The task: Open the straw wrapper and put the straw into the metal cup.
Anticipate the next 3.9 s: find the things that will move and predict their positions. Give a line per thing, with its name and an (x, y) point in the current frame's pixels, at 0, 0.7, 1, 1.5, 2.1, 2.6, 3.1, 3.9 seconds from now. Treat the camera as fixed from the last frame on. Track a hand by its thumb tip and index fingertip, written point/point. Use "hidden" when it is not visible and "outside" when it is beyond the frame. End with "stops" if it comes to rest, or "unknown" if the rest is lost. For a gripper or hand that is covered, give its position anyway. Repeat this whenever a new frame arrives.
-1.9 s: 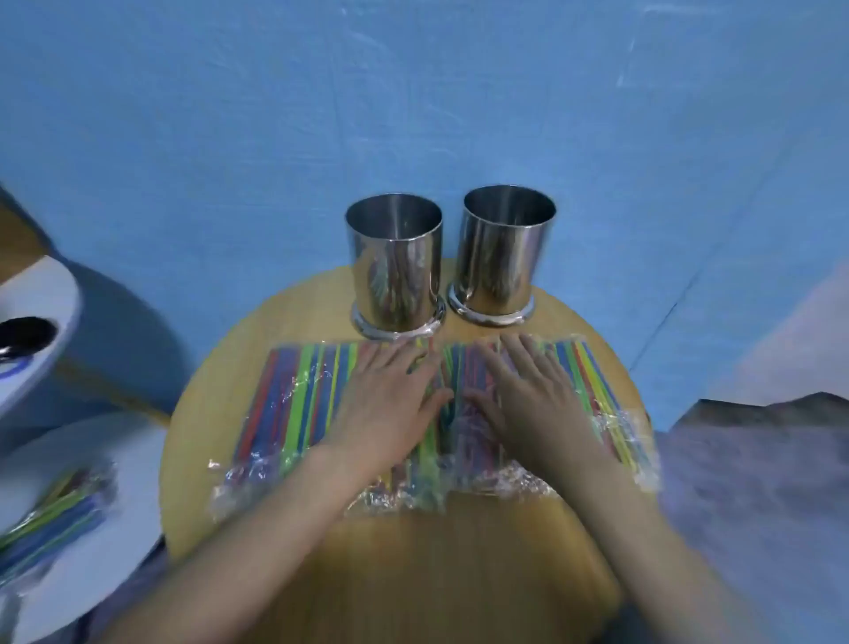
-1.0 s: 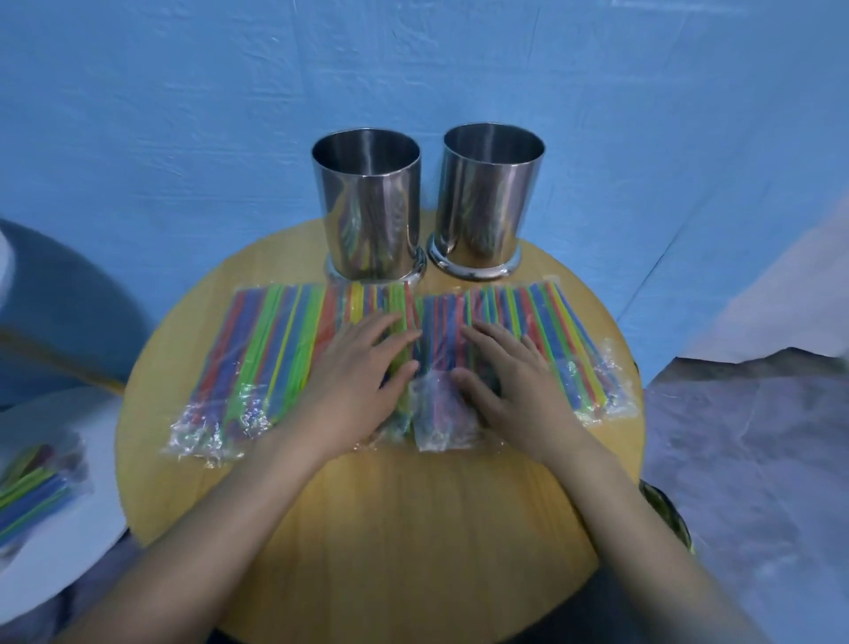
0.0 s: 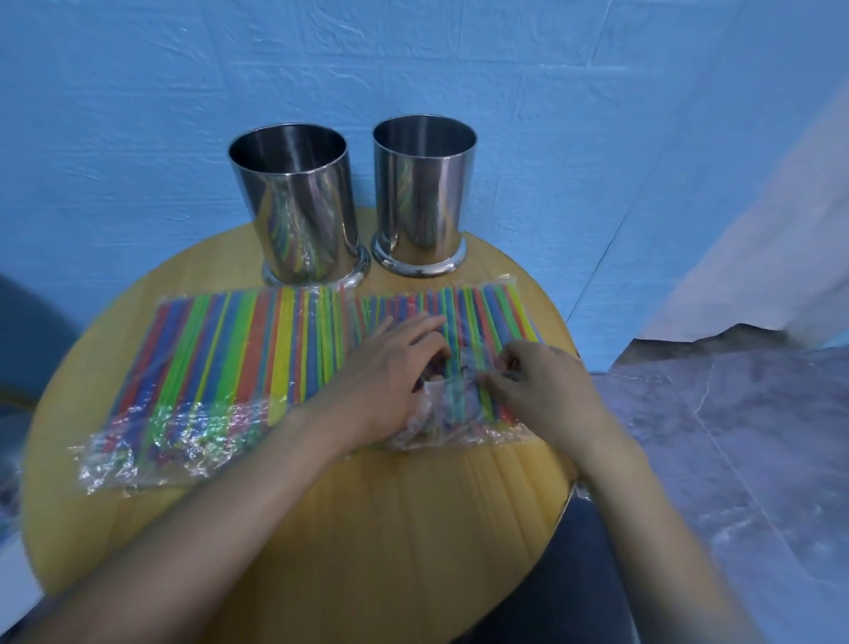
bundle of colorful straws: (462, 348) (462, 348) (462, 348) (463, 350) (468, 360) (439, 329) (437, 313) (431, 294)
clear plastic straw wrapper: (462, 372) (460, 375) (461, 379) (466, 377) (464, 339) (449, 283) (442, 275) (442, 285)
left hand: (408, 375)/(451, 337) (426, 380)/(459, 319) (421, 364)/(454, 320) (375, 388)/(428, 329) (426, 308)/(414, 317) (401, 255)/(414, 246) (408, 292)/(432, 249) (429, 313)/(453, 320)
right hand: (477, 369)/(507, 381) (483, 372)/(505, 384) (494, 391)/(516, 391) (577, 383)/(534, 348) (514, 327)/(506, 309) (462, 377)/(468, 331) (442, 295)/(447, 275) (415, 370)/(421, 338)

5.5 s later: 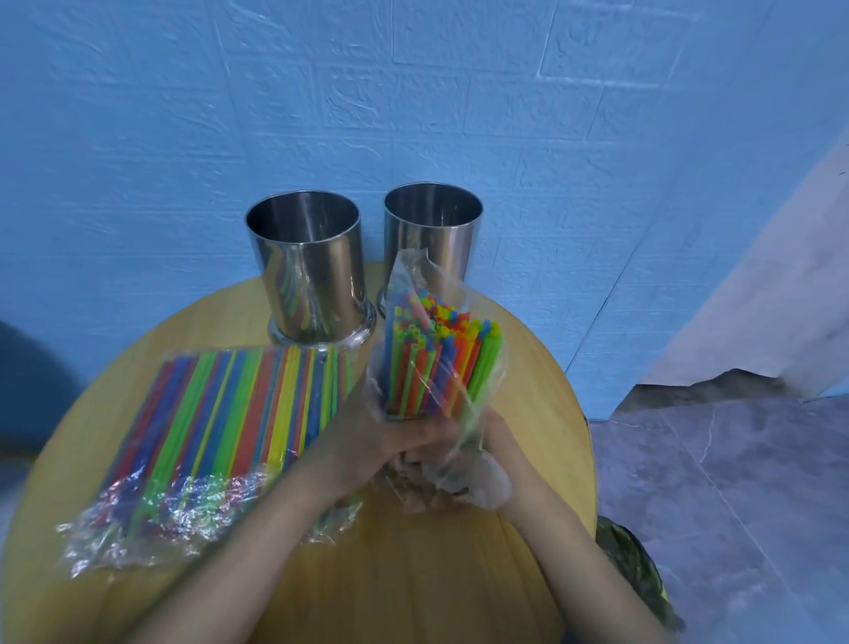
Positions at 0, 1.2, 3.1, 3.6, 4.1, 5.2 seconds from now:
bundle of colorful straws: (438, 385) (463, 383) hidden hidden hidden (439, 204)
clear plastic straw wrapper: (440, 392) (454, 409) hidden hidden hidden (442, 187)
left hand: (455, 430)/(437, 409) (454, 442)/(428, 337) unknown
right hand: (451, 417)/(433, 417) (442, 414)/(463, 356) unknown

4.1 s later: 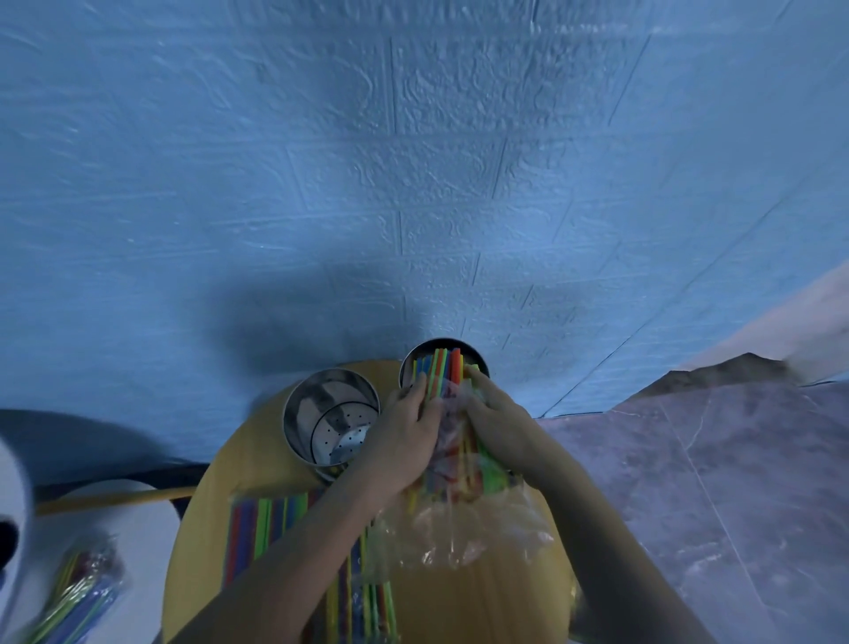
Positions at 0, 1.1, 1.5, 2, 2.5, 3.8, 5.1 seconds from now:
clear plastic straw wrapper: hidden (449, 467) (454, 500) (410, 596) (362, 637) (443, 636) (443, 636)
clear plastic straw wrapper: (299, 564) (299, 564) (299, 564) (299, 564) (299, 564) (299, 564) (316, 582)

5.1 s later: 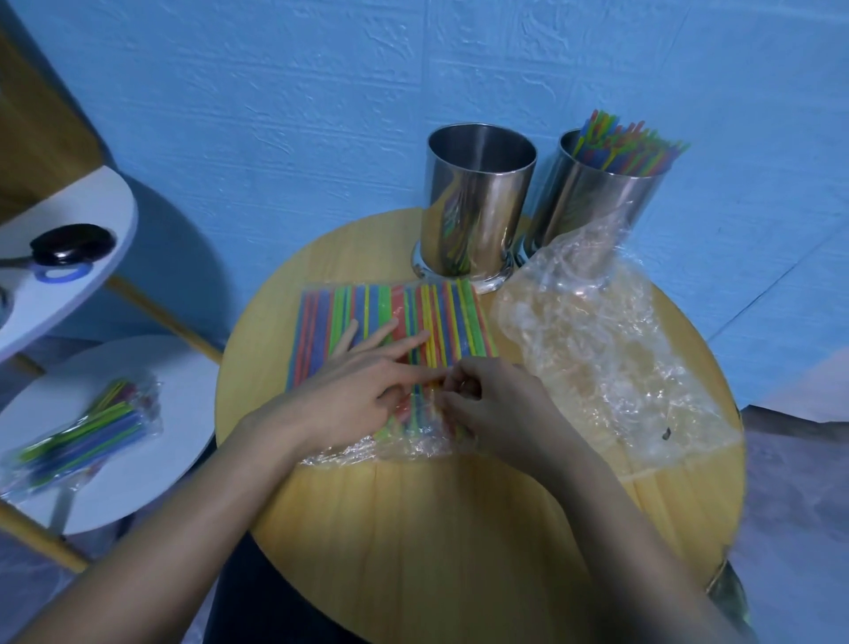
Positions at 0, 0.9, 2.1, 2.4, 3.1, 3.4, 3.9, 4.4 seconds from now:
bundle of colorful straws: (394, 345) (392, 356) (389, 306) (414, 333) (442, 317) (455, 317) (440, 309) (444, 313)
clear plastic straw wrapper: (395, 378) (396, 393) (400, 299) (423, 277) (443, 262) (447, 290) (435, 326) (440, 319)
left hand: (396, 381)/(451, 364) (266, 368)/(329, 344) (377, 287)/(382, 273) (390, 286)/(403, 285) (411, 270)/(417, 306) (430, 311)/(438, 349) (462, 374)/(432, 283) (457, 347)/(443, 299)
right hand: (442, 393)/(454, 401) (509, 387)/(483, 390) (407, 367)/(432, 305) (402, 341)/(403, 303) (457, 305)/(418, 286) (418, 356)/(428, 319) (411, 370)/(421, 324) (448, 325)/(465, 256)

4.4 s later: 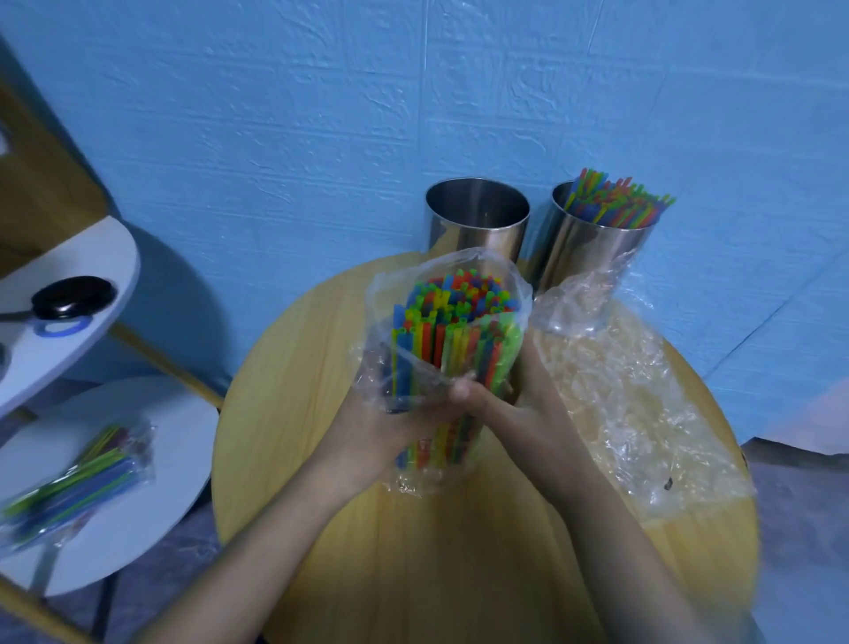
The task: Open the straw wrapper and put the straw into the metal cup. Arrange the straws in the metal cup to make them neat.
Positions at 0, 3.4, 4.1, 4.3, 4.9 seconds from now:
bundle of colorful straws: (444, 365) (490, 204) (475, 195) stops
clear plastic straw wrapper: (440, 372) (484, 216) (478, 236) (467, 283) (400, 409)
left hand: (460, 409)/(443, 355) (487, 100)/(484, 190) (456, 160)/(430, 203) (443, 209)/(413, 255) (429, 347)/(411, 297)
right hand: (451, 390)/(465, 314) (492, 114)/(508, 208) (533, 174)/(538, 206) (533, 233)/(528, 242) (450, 405)/(442, 343)

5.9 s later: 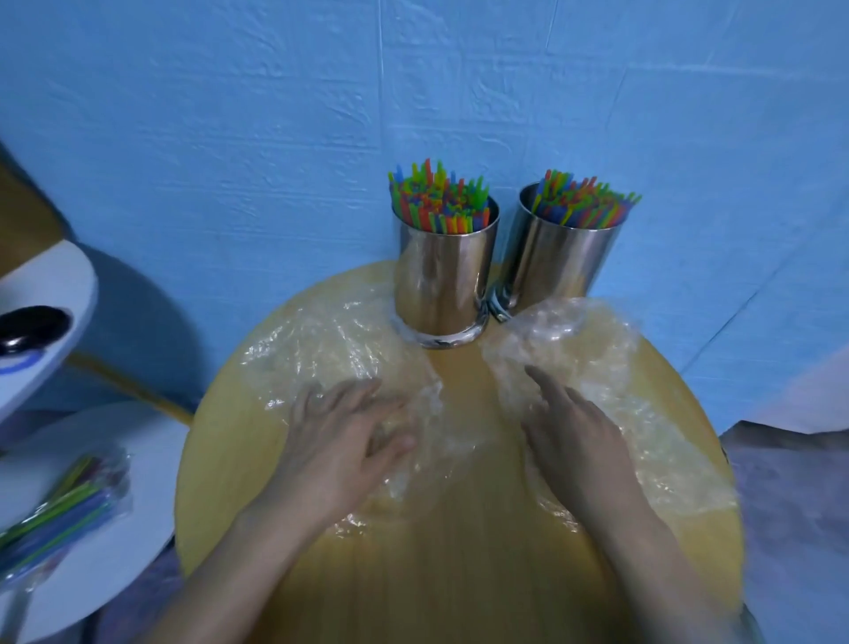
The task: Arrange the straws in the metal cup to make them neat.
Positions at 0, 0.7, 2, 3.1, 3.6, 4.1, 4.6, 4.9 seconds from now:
clear plastic straw wrapper: (610, 405) (576, 415) (609, 414) stops
bundle of colorful straws: (440, 202) (440, 202) (440, 202) (378, 279) (404, 420) (405, 413) (417, 389) (430, 396)
clear plastic straw wrapper: (365, 392) (481, 456) (587, 433) stops
stainless steel cup: (443, 270) (443, 270) (443, 270) (388, 348) (412, 469) (417, 513) stops
left hand: (413, 434)/(408, 392) (421, 436)/(435, 408) (394, 319)/(398, 299) (369, 360)/(347, 298) (389, 520)/(360, 312) (412, 457)/(410, 350) (421, 393)/(404, 322) (404, 396)/(412, 346)
right hand: (528, 420)/(525, 368) (493, 417)/(486, 398) (465, 319)/(472, 325) (409, 353)/(440, 307) (451, 525)/(500, 345) (426, 495)/(443, 422) (455, 407)/(458, 345) (503, 402)/(500, 345)

